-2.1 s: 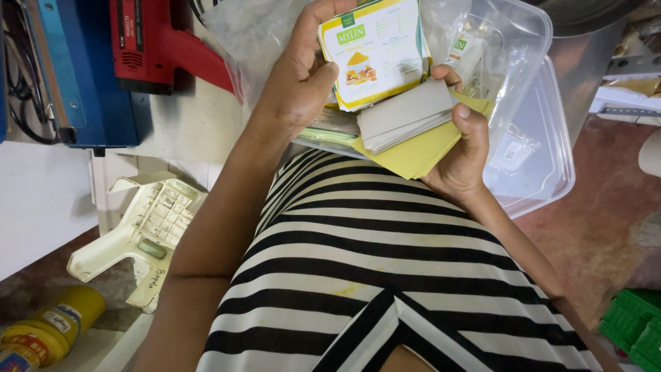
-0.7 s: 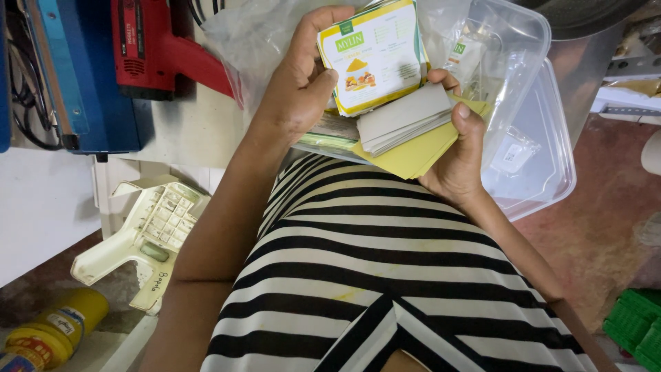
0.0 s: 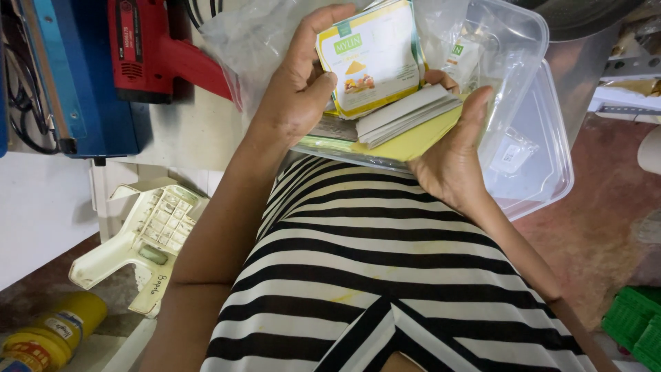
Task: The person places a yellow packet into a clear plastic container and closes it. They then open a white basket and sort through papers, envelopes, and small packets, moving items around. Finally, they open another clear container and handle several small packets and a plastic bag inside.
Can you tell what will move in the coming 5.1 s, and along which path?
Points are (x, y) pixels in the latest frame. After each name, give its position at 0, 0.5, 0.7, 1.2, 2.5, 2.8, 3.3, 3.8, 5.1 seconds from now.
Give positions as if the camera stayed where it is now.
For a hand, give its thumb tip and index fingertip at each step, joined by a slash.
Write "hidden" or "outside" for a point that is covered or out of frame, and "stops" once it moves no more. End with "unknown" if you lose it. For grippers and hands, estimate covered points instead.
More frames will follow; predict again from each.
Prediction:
stack of yellow and white labels: (387, 91) (387, 84) (390, 83) (399, 97) (400, 93) (400, 91) (392, 91) (400, 89) (401, 93)
left hand: (332, 84)/(351, 15) (339, 49)/(365, 54) (349, 58)/(365, 53) (350, 74)/(363, 57) (347, 64)/(363, 53) (340, 70)/(362, 61) (384, 128)/(388, 70) (358, 85)/(366, 63) (388, 162)/(393, 78)
right hand: (492, 92)/(428, 82) (488, 75)/(398, 51) (493, 75)/(403, 56) (477, 103)/(433, 69) (483, 99)/(432, 67) (503, 102)/(431, 64) (498, 92)/(423, 58) (495, 99)/(435, 73) (501, 97)/(435, 81)

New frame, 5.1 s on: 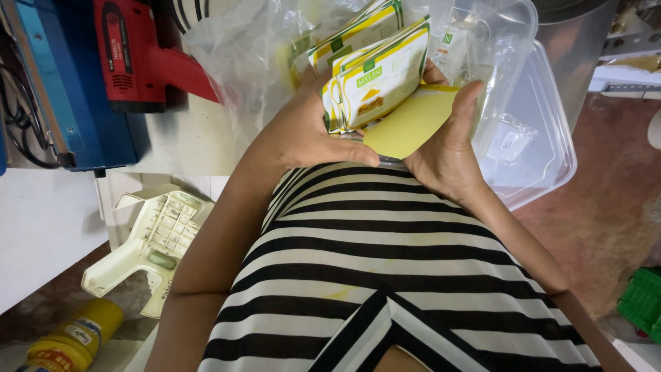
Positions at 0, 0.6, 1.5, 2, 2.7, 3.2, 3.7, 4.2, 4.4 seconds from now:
stack of yellow and white labels: (384, 88) (385, 83) (225, 76) (425, 157) (480, 169) (512, 177) (522, 189) (519, 184) (518, 180)
clear plastic bag: (263, 57) (263, 57) (263, 57) (263, 57) (324, 38) (329, 49) (335, 51) (313, 55) (300, 64)
thin stack of white printed cards: hidden hidden (357, 56) (357, 56) (357, 56) (357, 56) (365, 62) (352, 66) (309, 70)
left hand: (377, 158)/(377, 73) (351, 101)/(356, 64) (205, 104)/outside (216, 108)/(204, 77) (221, 74)/(219, 89) (247, 56)/(268, 30) (327, 35)/(323, 33) (325, 72)/(308, 52) (283, 84)/(274, 77)
right hand: (483, 87)/(417, 74) (478, 88)/(425, 77) (484, 111)/(448, 55) (423, 176)/(414, 149) (490, 180)/(471, 154) (514, 176)/(495, 169) (538, 181)/(508, 174) (537, 178)/(507, 170) (533, 173)/(502, 167)

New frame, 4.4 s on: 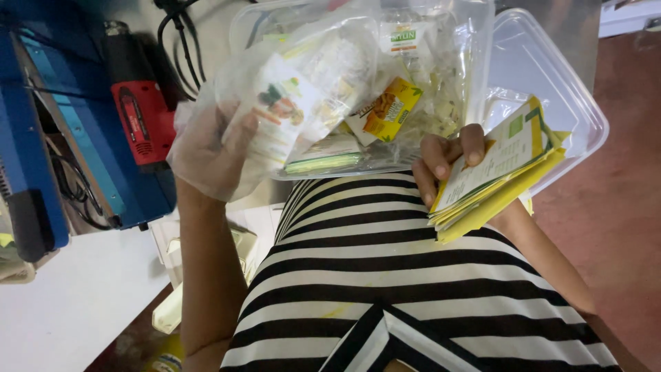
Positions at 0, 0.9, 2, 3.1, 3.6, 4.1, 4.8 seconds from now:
stack of yellow and white labels: (496, 172) (451, 175) (473, 164) (473, 172) (473, 166) stops
clear plastic bag: (274, 103) (253, 122) (267, 101) (279, 107) (291, 116) (303, 115) (308, 121)
thin stack of white printed cards: (279, 109) (404, 150) (432, 164) (430, 165) (431, 161) (428, 161) (433, 159)
bundle of small white and yellow cards: (336, 77) (336, 77) (328, 75) (320, 81) (328, 78) (330, 80) (342, 90)
left hand: (261, 126)/(254, 120) (365, 194)/(374, 150) (285, 126)/(289, 105) (275, 100)/(274, 98) (289, 139)/(306, 122) (318, 123)/(320, 116) (332, 135)/(331, 119)
right hand: (510, 162)/(477, 161) (453, 178)/(430, 167) (468, 153)/(452, 160) (479, 143)/(455, 165) (469, 143)/(455, 164) (467, 138)/(454, 163) (483, 143)/(461, 161)

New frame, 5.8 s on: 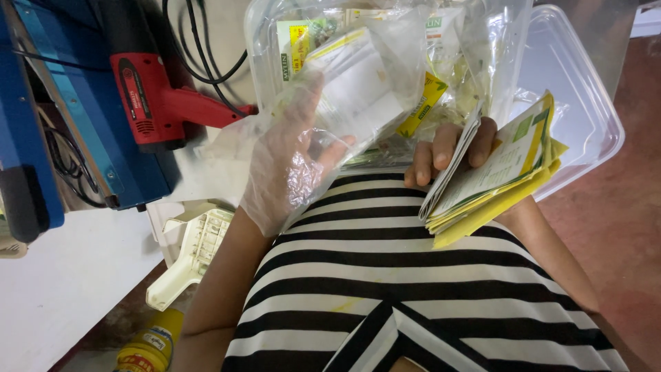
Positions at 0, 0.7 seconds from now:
left hand: (351, 138)/(316, 75) (339, 138)/(343, 117)

